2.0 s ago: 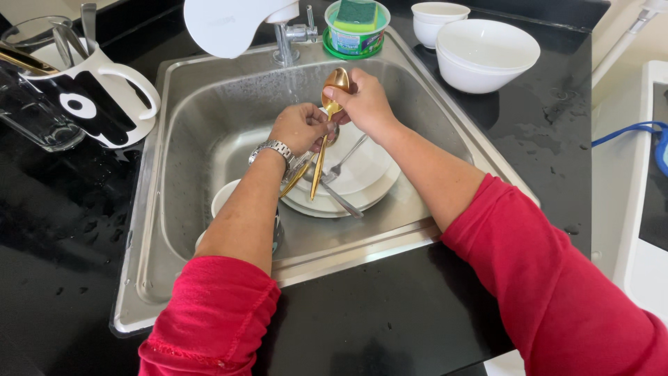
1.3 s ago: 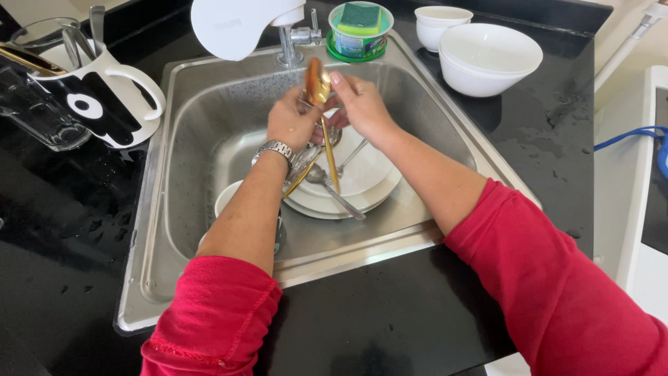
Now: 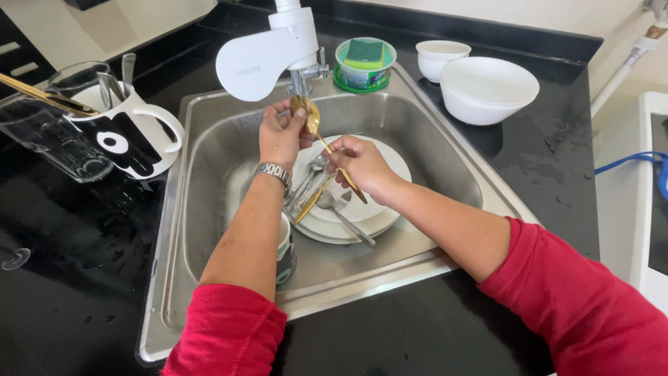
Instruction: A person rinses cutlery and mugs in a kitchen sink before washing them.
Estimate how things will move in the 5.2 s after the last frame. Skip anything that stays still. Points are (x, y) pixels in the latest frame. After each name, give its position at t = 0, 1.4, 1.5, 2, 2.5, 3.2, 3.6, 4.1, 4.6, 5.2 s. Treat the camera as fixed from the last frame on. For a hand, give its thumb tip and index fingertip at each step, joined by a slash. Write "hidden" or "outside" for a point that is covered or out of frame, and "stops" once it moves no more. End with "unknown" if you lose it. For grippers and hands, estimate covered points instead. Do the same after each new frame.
gold spoon: (326, 146) (324, 169) (323, 165) (332, 161) (330, 153) (328, 158) (331, 159) (334, 159) (335, 166) (322, 149)
left hand: (300, 110)/(294, 106) (305, 114)/(309, 119) (309, 116)/(311, 116) (296, 109)/(306, 111) (301, 111)/(299, 102) (306, 113)/(305, 109) (298, 111)/(306, 109) (317, 125)/(311, 108) (330, 124)/(323, 111) (311, 108)/(312, 118)
right hand: (331, 157)/(325, 155) (319, 163)/(315, 161) (320, 160)/(316, 159) (327, 153)/(321, 156) (325, 151)/(324, 149) stops

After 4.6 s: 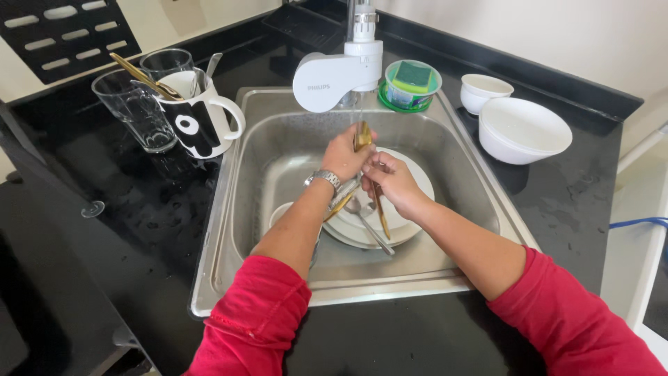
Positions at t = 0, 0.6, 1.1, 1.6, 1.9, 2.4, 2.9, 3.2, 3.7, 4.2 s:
gold spoon: (372, 178) (362, 161) (369, 157) (367, 164) (371, 158) (366, 154) (360, 154) (367, 162) (348, 150) (359, 135)
left hand: (375, 139)/(370, 126) (360, 122)/(358, 130) (342, 116)/(343, 112) (349, 114)/(352, 117) (341, 110)/(352, 112) (349, 116)/(347, 104) (355, 128)/(354, 115) (369, 128)/(366, 138) (339, 119)/(334, 128) (325, 140)/(327, 134)
right hand: (362, 164)/(361, 166) (362, 164)/(357, 168) (369, 156)/(362, 160) (368, 159)/(360, 165) (370, 157)/(367, 158) (368, 159)/(363, 161) (367, 168)/(363, 162) (366, 167)/(362, 162) (364, 169)/(359, 171) (401, 122)/(398, 124)

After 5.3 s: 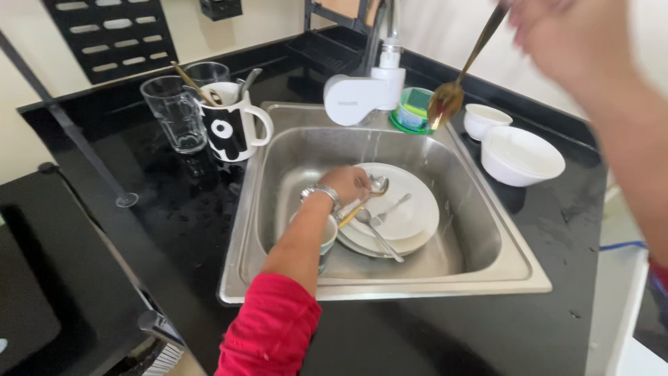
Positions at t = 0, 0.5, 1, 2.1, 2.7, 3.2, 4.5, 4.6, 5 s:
gold spoon: (466, 68) outside (224, 76) (238, 85) stops
silver spoon: (348, 198) (348, 198) (348, 198) (348, 198) (367, 184) (386, 171) (378, 160) (375, 168) (374, 176)
left hand: (366, 193)/(369, 191) (358, 206)/(360, 210) (364, 197)/(363, 200) (355, 166)/(352, 171) (361, 173)/(356, 180) (388, 154)/(379, 152) (382, 142)/(375, 133) (378, 142)/(374, 137) (387, 143)/(383, 145)
right hand: (519, 7)/(513, 19) outside (224, 48)/(222, 55) (415, 198)/(413, 184) (405, 208)/(404, 195) (397, 189)/(389, 192) (379, 157)/(372, 161) (376, 162)/(368, 166) (375, 165)/(367, 170)

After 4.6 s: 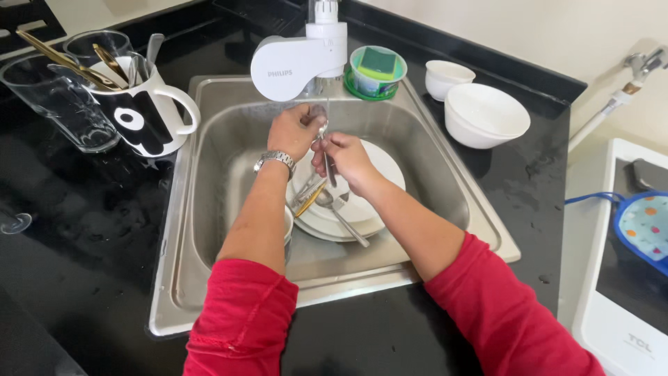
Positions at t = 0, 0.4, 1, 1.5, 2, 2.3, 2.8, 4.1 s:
left hand: (321, 117)/(316, 111) (330, 118)/(328, 120) (330, 116)/(334, 123) (316, 109)/(319, 116) (312, 112)/(324, 112) (311, 111)/(324, 111) (324, 111)/(326, 110) (325, 114)/(328, 116)

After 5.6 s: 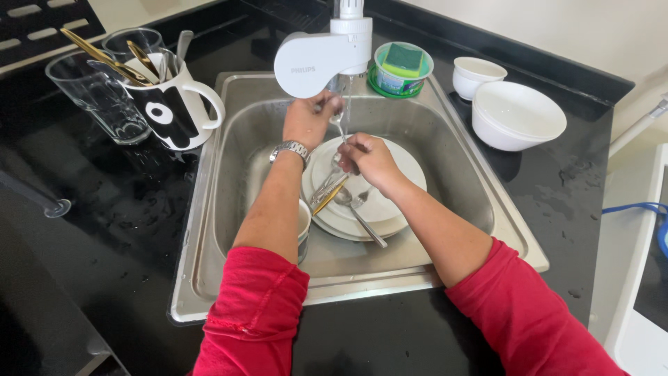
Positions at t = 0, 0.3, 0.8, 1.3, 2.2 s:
silver spoon: (343, 139) (339, 125) (359, 103) outside hidden
left hand: (337, 101)/(339, 104) (304, 116)/(306, 113) (292, 170)/(295, 160) (287, 160)/(288, 152) (283, 158)/(287, 155)
right hand: (343, 147)/(339, 149) (360, 130)/(358, 124) (367, 76)/(363, 75) outside (265, 92)/(275, 99)

